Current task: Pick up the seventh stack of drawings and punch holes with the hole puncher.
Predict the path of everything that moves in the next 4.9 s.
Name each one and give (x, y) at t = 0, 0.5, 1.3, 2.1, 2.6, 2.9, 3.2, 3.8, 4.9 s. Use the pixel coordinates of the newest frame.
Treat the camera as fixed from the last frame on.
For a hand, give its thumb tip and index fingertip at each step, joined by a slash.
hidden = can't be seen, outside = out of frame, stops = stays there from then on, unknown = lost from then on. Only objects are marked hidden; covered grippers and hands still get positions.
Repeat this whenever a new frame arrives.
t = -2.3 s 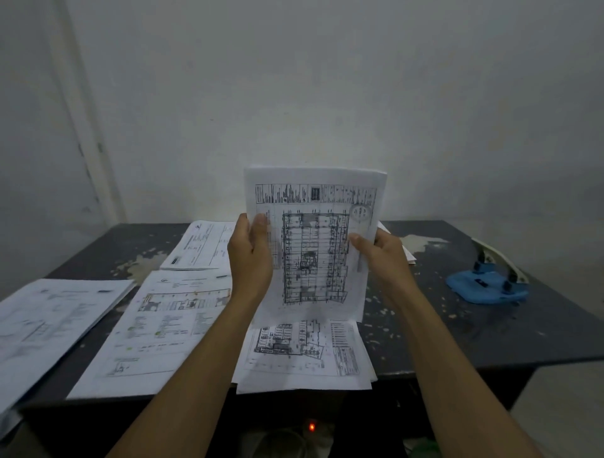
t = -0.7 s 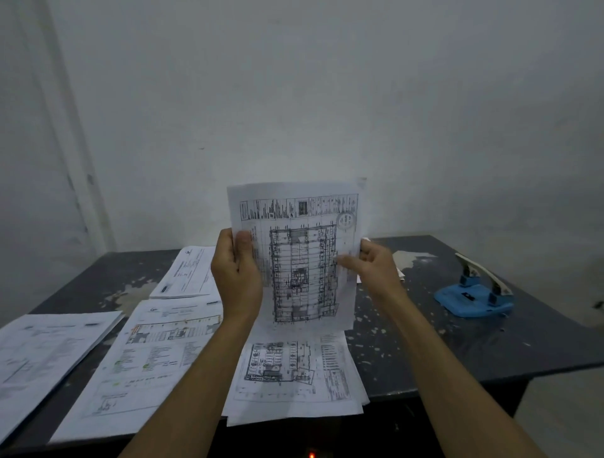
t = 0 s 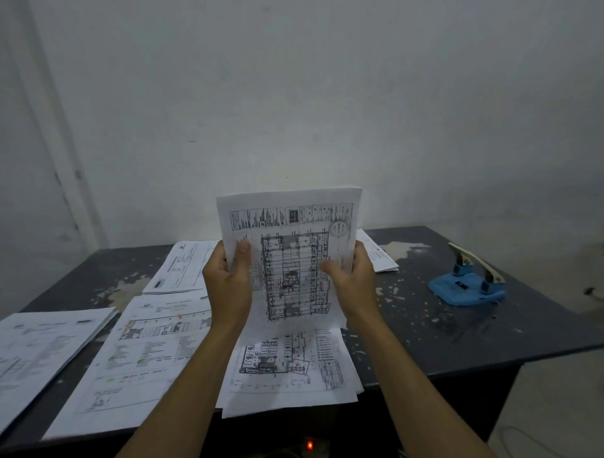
stack of stamped floor plan drawings: (291, 264) (292, 264) (300, 251) (394, 273) (425, 289) (432, 287) (441, 296) stops
blue hole puncher: (468, 283) (468, 283) (468, 283) (468, 283) (479, 277) (483, 275) (481, 273) (482, 273) (479, 277)
left hand: (242, 239)/(246, 235) (241, 241)/(248, 239) (244, 218)/(252, 232) (351, 237)/(354, 249) (377, 260)/(384, 266) (386, 260)/(390, 265) (391, 269)/(397, 276) (393, 269)/(393, 278) (393, 268)/(400, 280)
right hand: (324, 258)/(338, 242) (333, 256)/(336, 249) (350, 227)/(345, 237) (457, 227)/(454, 226) (452, 240)/(445, 253) (453, 240)/(444, 254) (450, 245)/(444, 256) (449, 245)/(447, 256) (448, 250)/(449, 265)

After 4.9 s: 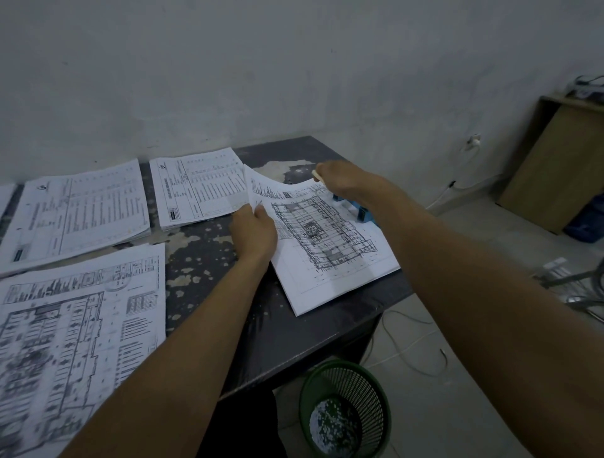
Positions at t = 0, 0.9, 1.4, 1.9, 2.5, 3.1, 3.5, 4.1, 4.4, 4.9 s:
stack of stamped floor plan drawings: (316, 232) (314, 236) (312, 237) (310, 237) (315, 231) (259, 242) (166, 268) (89, 356) (95, 357) (96, 352)
blue hole puncher: (355, 206) (369, 203) (373, 207) (370, 209) (355, 209) (333, 221) stops
left hand: (255, 205)/(263, 222) (255, 205)/(263, 221) (255, 205)/(264, 219) (254, 203)/(263, 216) (254, 205)/(261, 221) (184, 202)/(198, 213) (50, 224)/(69, 248) outside outside outside
right hand: (323, 171)/(326, 190) (320, 180)/(322, 179) (316, 188)/(323, 173) (312, 193)/(320, 177) (314, 156)/(322, 175) (304, 147)/(293, 137) (202, 227)/(222, 241) (127, 308)/(150, 275) (123, 307)/(138, 284) (122, 309)/(149, 268)

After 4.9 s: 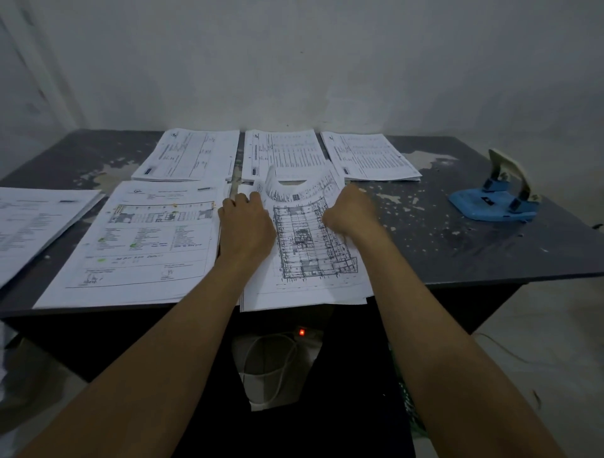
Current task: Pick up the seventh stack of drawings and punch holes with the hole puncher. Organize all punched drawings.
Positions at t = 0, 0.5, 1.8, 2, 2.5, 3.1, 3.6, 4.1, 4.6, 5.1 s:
stack of stamped floor plan drawings: (304, 239) (307, 234) (318, 153) (317, 122) (325, 145) (321, 146) (318, 144) (313, 142) (314, 147) (316, 148)
left hand: (262, 211)/(253, 203) (266, 211)/(257, 201) (254, 114)/(224, 105) (251, 80)/(226, 65) (264, 85)/(261, 97) (253, 75)/(259, 80) (250, 81)/(261, 87) (249, 88)/(257, 93) (251, 91)/(253, 96) (250, 99)/(253, 103)
right hand: (329, 215)/(344, 196) (325, 210)/(335, 204) (345, 145)/(353, 123) (352, 120)/(367, 101) (364, 122)/(375, 109) (369, 132)/(376, 122) (372, 126)/(368, 135) (385, 102)/(412, 65) (327, 75)/(321, 1) (432, 69)/(446, 57)

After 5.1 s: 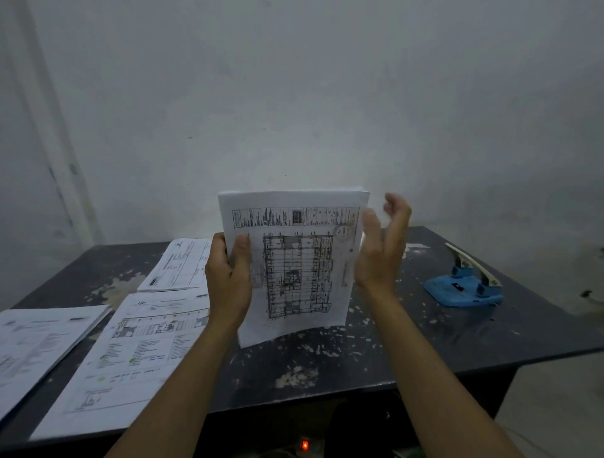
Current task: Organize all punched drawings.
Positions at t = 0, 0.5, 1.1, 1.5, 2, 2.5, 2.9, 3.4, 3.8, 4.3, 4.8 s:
stack of stamped floor plan drawings: (293, 267) (294, 268) (265, 253) (183, 312) (161, 356) (163, 354) (162, 356) (164, 360) (201, 288) (227, 258) (231, 263)
left hand: (241, 236)/(243, 236) (243, 235)/(243, 236) (208, 198)/(208, 215) (131, 263)/(131, 269) (122, 323)/(110, 318) (123, 324)/(106, 312) (121, 324)/(110, 312) (121, 318)/(112, 310) (133, 261)/(134, 273) (162, 240)/(171, 257) (176, 237)/(175, 252)
right hand: (369, 211)/(380, 198) (386, 239)/(338, 252) (300, 229)/(301, 221) (226, 287)/(227, 285) (193, 329)/(201, 324) (192, 328)/(212, 307) (187, 322)/(195, 316) (191, 339)/(193, 322) (227, 278)/(233, 258) (266, 242)/(265, 234) (268, 237)/(268, 229)

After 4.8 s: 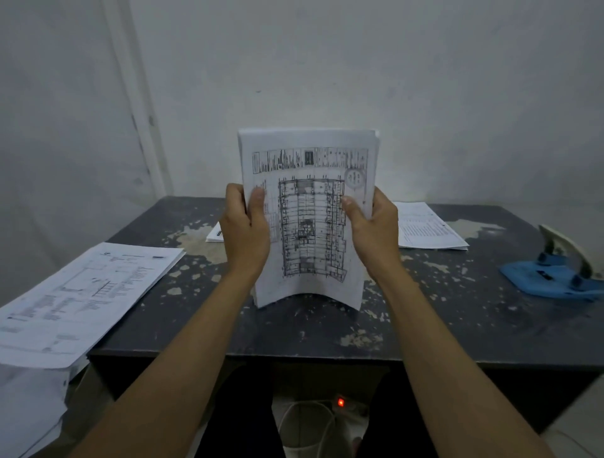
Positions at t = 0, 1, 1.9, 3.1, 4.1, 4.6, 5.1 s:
stack of stamped floor plan drawings: (308, 219) (315, 208) (312, 222) (312, 223) (310, 220) (310, 220) (287, 220)
left hand: (258, 186)/(255, 202) (264, 180)/(266, 191) (262, 190)/(261, 199) (262, 192)/(260, 184) (273, 198)/(267, 194) (260, 195)/(266, 202) (232, 189)/(240, 207)
right hand: (347, 196)/(347, 188) (354, 196)/(358, 191) (354, 208)/(355, 206) (374, 168)/(400, 142) (348, 210)/(353, 205) (359, 207)/(350, 216) (340, 200)/(339, 221)

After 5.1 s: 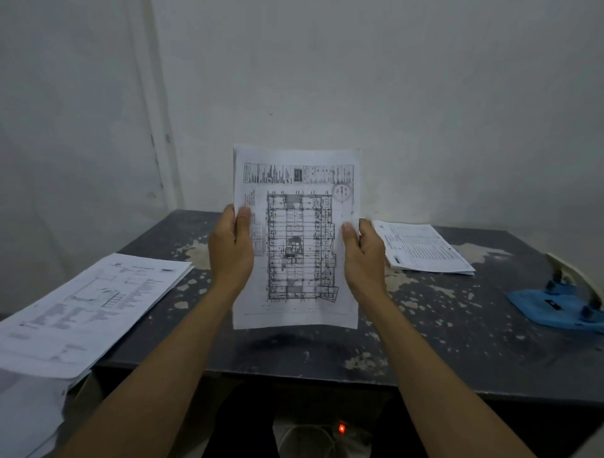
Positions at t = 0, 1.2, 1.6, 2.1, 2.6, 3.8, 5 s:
stack of stamped floor plan drawings: (296, 240) (102, 309) (108, 309) (105, 304) (162, 240) (342, 197) (345, 199)
stack of drawings with text legends: (87, 307) (87, 307) (87, 307) outside hidden hidden hidden
left hand: (245, 208)/(251, 226) (93, 264)/(84, 277) (86, 268)/(77, 271) (76, 263)/(65, 273) (112, 201)/(108, 211) (310, 176)/(309, 189) (316, 174)/(319, 180)
right hand: (348, 223)/(347, 242) (146, 281)/(159, 300) (148, 286)/(165, 288) (142, 287)/(159, 288) (205, 242)/(222, 231) (371, 190)/(368, 186) (372, 198)/(375, 194)

